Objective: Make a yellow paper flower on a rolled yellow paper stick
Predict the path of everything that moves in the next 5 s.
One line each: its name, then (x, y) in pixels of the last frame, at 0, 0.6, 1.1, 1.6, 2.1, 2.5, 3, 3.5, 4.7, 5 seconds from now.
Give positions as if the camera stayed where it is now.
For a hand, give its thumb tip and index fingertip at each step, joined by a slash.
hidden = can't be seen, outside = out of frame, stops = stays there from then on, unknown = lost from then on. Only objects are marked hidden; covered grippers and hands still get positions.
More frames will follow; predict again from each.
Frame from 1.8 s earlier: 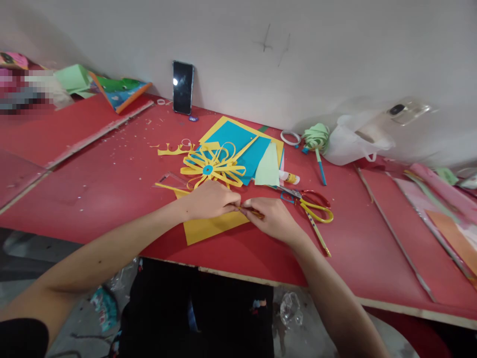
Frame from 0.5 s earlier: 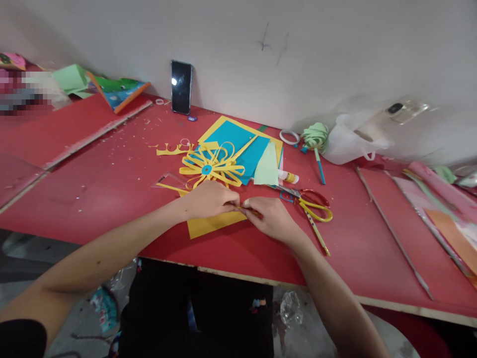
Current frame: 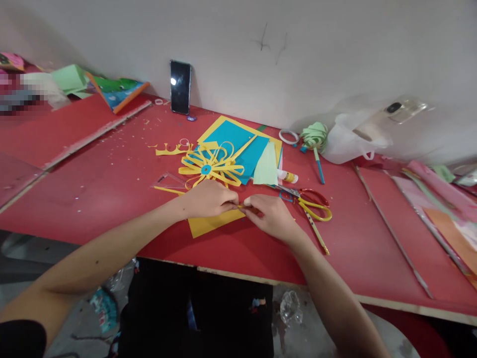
yellow paper sheet rolled into a stick: (220, 215) (221, 213) (223, 213) (224, 212) (226, 211) (228, 210) (231, 207) stops

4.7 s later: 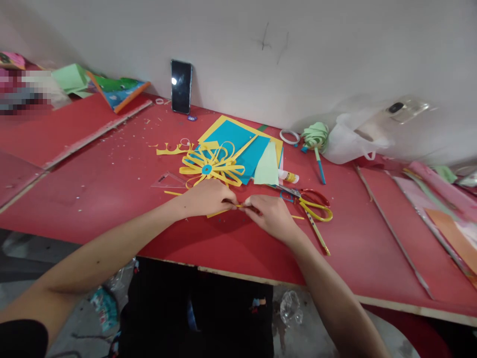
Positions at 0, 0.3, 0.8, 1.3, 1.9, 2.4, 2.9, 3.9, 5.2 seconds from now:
yellow paper sheet rolled into a stick: (235, 206) (234, 206) (236, 207) (236, 209) (238, 206) (238, 207) (240, 206) (238, 212) (247, 191)
left hand: (235, 206)/(236, 209) (236, 207)/(237, 209) (237, 208)/(236, 210) (234, 210)/(237, 212) (238, 207)/(237, 208) (237, 210)/(238, 212) (240, 207)/(238, 208) (234, 219)/(236, 222) (254, 191)/(249, 203)
right hand: (245, 208)/(245, 210) (243, 209)/(245, 210) (242, 209)/(244, 210) (241, 211)/(243, 211) (244, 208)/(244, 210) (244, 210)/(244, 211) (246, 206)/(246, 210) (242, 215)/(243, 218) (240, 214)/(239, 219)

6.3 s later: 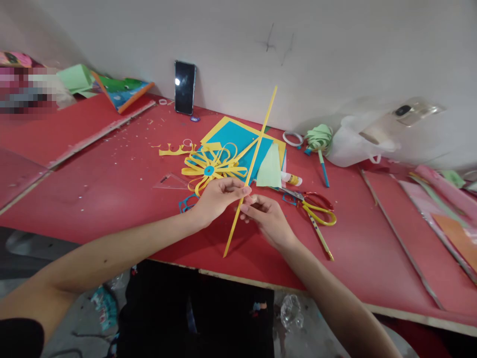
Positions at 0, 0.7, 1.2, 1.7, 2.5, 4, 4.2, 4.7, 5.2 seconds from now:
yellow paper sheet rolled into a stick: (246, 187) (245, 193) (251, 198) (252, 196) (244, 197) (252, 195) (252, 192) (245, 174) (248, 174)
left hand: (252, 191)/(247, 193) (252, 188)/(244, 195) (259, 205)/(251, 210) (259, 207)/(251, 211) (251, 186)/(249, 199) (256, 214)/(259, 217) (258, 213)/(251, 219) (253, 196)/(243, 201) (257, 203)/(247, 211)
right hand: (241, 208)/(243, 208) (244, 211)/(248, 209) (246, 230)/(240, 226) (243, 229)/(241, 231) (243, 221)/(243, 225) (256, 223)/(251, 227) (253, 221)/(247, 225) (246, 207)/(240, 212) (253, 207)/(240, 215)

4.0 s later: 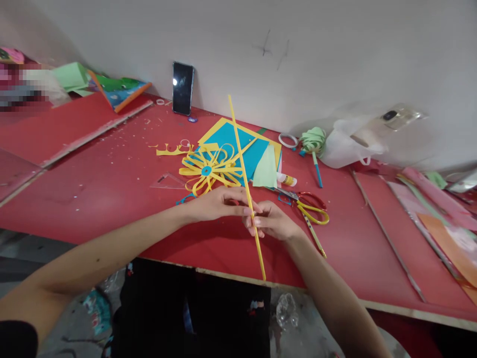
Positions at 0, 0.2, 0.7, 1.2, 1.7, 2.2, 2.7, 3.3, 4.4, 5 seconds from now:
yellow paper sheet rolled into a stick: (248, 194) (249, 191) (241, 174) (245, 174) (239, 169) (239, 171) (240, 182) (244, 193) (245, 202) (243, 193)
left hand: (252, 213)/(255, 215) (254, 212)/(247, 218) (250, 195)/(240, 200) (253, 202)/(244, 210) (252, 195)/(247, 200) (249, 190)/(247, 195) (248, 192)/(250, 193) (247, 195)/(249, 196) (248, 202)/(253, 201) (246, 195)/(248, 196)
right hand: (252, 221)/(248, 226) (249, 219)/(243, 224) (242, 206)/(237, 211) (249, 206)/(237, 214) (246, 202)/(238, 208) (249, 195)/(247, 201) (248, 195)/(250, 202) (248, 197)/(252, 204) (248, 207)/(248, 208) (287, 178)/(286, 172)

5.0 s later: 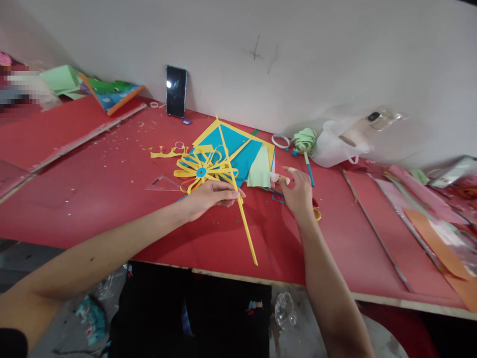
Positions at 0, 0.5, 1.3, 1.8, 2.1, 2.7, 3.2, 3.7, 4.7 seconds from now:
yellow paper sheet rolled into a stick: (237, 193) (225, 169) (217, 166) (227, 176) (236, 191) (239, 215) (241, 217) (224, 203) (234, 188)
white glue bottle with yellow label: (280, 179) (296, 175) (297, 167) (289, 175) (287, 175) (287, 176) (288, 176) (286, 175) (272, 191)
light green paper piece: (259, 170) (276, 161) (283, 179) stops
left hand: (240, 195)/(242, 196) (235, 184)/(239, 184) (232, 179)/(235, 178) (235, 185)/(238, 186) (239, 198)/(243, 199) (239, 222)/(243, 226) (238, 229)/(242, 234) (226, 204)/(226, 210) (240, 197)/(240, 200)
right hand: (280, 178)/(279, 172) (290, 174)/(291, 174) (301, 169)/(298, 169) (302, 171)/(290, 173) (301, 169)/(288, 173) (299, 170)/(287, 173) (301, 169)/(289, 173) (299, 170)/(288, 173) (277, 185)/(268, 185)

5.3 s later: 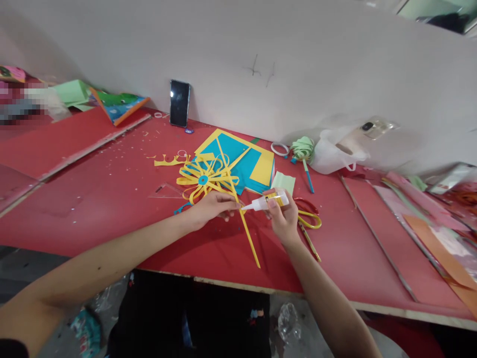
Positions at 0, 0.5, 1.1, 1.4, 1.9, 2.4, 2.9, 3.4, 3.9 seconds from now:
yellow paper sheet rolled into a stick: (237, 199) (238, 200) (237, 197) (236, 195) (236, 192) (230, 181) (228, 177) (229, 184) (230, 186)
white glue bottle with yellow label: (270, 201) (271, 202) (271, 201) (271, 202) (272, 201) (271, 200) (264, 209) (257, 213) (248, 214)
left hand: (243, 206)/(240, 209) (243, 205)/(241, 209) (243, 203)/(241, 206) (243, 203)/(241, 207) (244, 202)/(240, 208) (243, 198)/(237, 205) (238, 191)/(235, 197) (236, 188)/(231, 197) (236, 187)/(228, 196)
right hand: (270, 198)/(264, 196) (268, 200)/(265, 197) (267, 201)/(267, 197) (266, 201)/(267, 197) (269, 197)/(269, 198) (266, 196)/(271, 200) (255, 215)/(262, 205) (252, 221)/(250, 213) (248, 221)/(240, 225)

